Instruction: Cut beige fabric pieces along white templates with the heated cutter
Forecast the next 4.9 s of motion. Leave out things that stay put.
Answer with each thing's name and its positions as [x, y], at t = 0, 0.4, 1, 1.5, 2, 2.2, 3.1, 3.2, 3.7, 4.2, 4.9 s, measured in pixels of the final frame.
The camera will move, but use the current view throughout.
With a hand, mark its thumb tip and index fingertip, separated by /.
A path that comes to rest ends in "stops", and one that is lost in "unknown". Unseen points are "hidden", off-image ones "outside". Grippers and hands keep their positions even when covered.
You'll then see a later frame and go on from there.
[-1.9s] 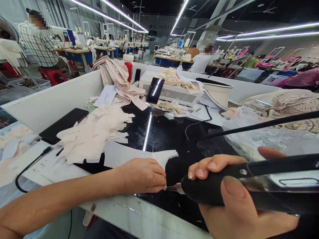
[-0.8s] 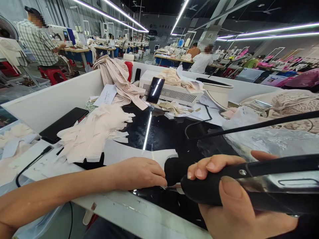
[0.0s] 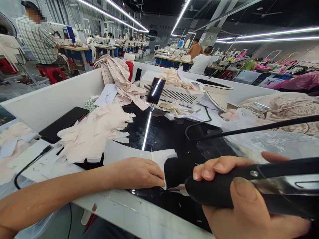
black heated cutter: [264, 186] [266, 183] [266, 182] [279, 191] [292, 160] [280, 155] [280, 155] [281, 155] [280, 156] [288, 155] [278, 154]
curved off-white fabric piece: [140, 155] [140, 155] [140, 154] [139, 157] [133, 170] [130, 173] stops
left hand: [159, 184]/[162, 189] [159, 184]/[162, 190] [160, 184]/[163, 191] [159, 188]/[161, 187] [160, 192]/[160, 191] [166, 184]/[169, 181] [165, 180]/[167, 173] stops
right hand: [223, 163]/[261, 152] [218, 160]/[257, 150] [217, 160]/[254, 150] [214, 169]/[247, 156] [228, 141]/[258, 144] [221, 140]/[245, 146] [218, 141]/[248, 145] [218, 140]/[248, 144] [217, 141]/[252, 141] [222, 140]/[257, 140] [219, 139]/[249, 140]

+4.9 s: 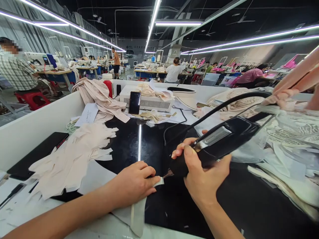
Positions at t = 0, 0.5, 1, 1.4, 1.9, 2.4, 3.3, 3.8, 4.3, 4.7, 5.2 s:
black heated cutter: [217, 144] [222, 149] [225, 151] [228, 150] [212, 142] [219, 143] [226, 149] [233, 158] [227, 176] [224, 178] [214, 155]
curved off-white fabric piece: [119, 193] [119, 192] [119, 190] [121, 187] [122, 187] [122, 188] [123, 187] [121, 181] [121, 175] [122, 177] [123, 176]
left hand: [155, 190]/[156, 181] [155, 189]/[156, 181] [147, 187]/[149, 191] [146, 185]/[148, 189] [147, 184]/[149, 190] [146, 185]/[148, 191] [147, 185]/[148, 191] [132, 189]/[142, 196] [129, 191]/[139, 192] [154, 223]/[149, 190] [155, 231]/[150, 190]
right hand: [180, 140]/[201, 137] [181, 145]/[204, 139] [182, 147]/[207, 141] [183, 146]/[209, 139] [173, 141]/[198, 133] [178, 140]/[203, 134] [182, 145]/[208, 137] [181, 150]/[210, 146] [176, 163]/[213, 156] [171, 167]/[204, 156] [168, 148]/[195, 141]

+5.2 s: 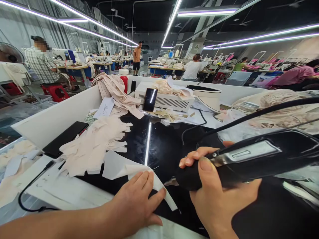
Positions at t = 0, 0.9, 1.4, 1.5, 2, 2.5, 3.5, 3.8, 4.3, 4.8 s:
black heated cutter: [249, 161] [223, 142] [224, 142] [222, 143] [221, 138] [269, 173] [270, 185] [262, 185] [256, 180] [241, 166]
curved off-white fabric piece: [135, 170] [136, 169] [136, 169] [136, 170] [146, 180] [147, 181] [143, 176] [144, 175] [146, 175] [150, 176]
left hand: [164, 226]/[161, 188] [168, 227]/[164, 189] [170, 227]/[164, 189] [169, 227]/[164, 190] [142, 179]/[150, 179] [146, 198]/[142, 191] [154, 203]/[158, 205] [156, 204]/[159, 199] [159, 206]/[160, 198] [158, 204]/[163, 198]
right hand: [191, 148]/[224, 144] [181, 137]/[208, 131] [181, 135]/[207, 131] [181, 137]/[207, 132] [184, 133]/[205, 132] [206, 160]/[238, 150] [195, 170]/[229, 167] [189, 170]/[223, 170] [203, 165]/[228, 156] [192, 156]/[220, 146]

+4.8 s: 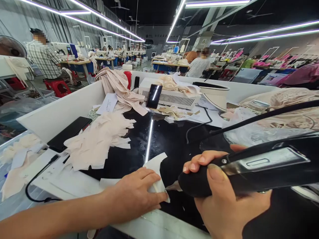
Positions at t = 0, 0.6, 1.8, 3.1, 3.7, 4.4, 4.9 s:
black heated cutter: [254, 167] [248, 159] [261, 178] [244, 160] [240, 164] [238, 150] [219, 145]
curved off-white fabric piece: [152, 173] [152, 173] [141, 207] [152, 205] [154, 203] [156, 204] [153, 202]
left hand: [160, 201]/[165, 195] [159, 203]/[166, 196] [150, 200]/[157, 191] [159, 185]/[157, 182] [149, 184]/[153, 184] stops
right hand: [200, 155]/[231, 146] [193, 146]/[221, 142] [200, 161]/[229, 156] [190, 150]/[221, 145] [188, 152]/[216, 143] [183, 141]/[214, 134] [175, 139]/[199, 139]

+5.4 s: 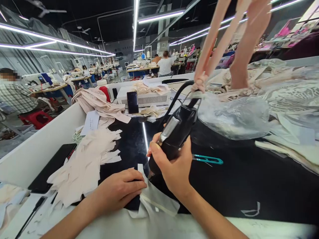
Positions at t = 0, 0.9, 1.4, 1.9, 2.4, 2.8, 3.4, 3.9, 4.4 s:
black heated cutter: [174, 136] [176, 137] [196, 131] [221, 114] stops
curved off-white fabric piece: [152, 202] [152, 205] [147, 207] [135, 202] [138, 190] [155, 180] [150, 159] [143, 131] [148, 137]
left hand: [141, 189]/[149, 190] [140, 189]/[148, 188] [136, 172]/[142, 172] [132, 169]/[139, 174] [137, 154]/[136, 155] [152, 179]/[141, 169] [139, 145]/[131, 148] [130, 135]/[134, 135] [138, 143]/[139, 136]
right hand: [147, 140]/[163, 136] [148, 142]/[162, 138] [158, 135]/[177, 131] [200, 145]/[204, 136] [150, 173]/[142, 171] [151, 163]/[143, 163] [150, 159]/[154, 166] [160, 132]/[151, 130] unknown

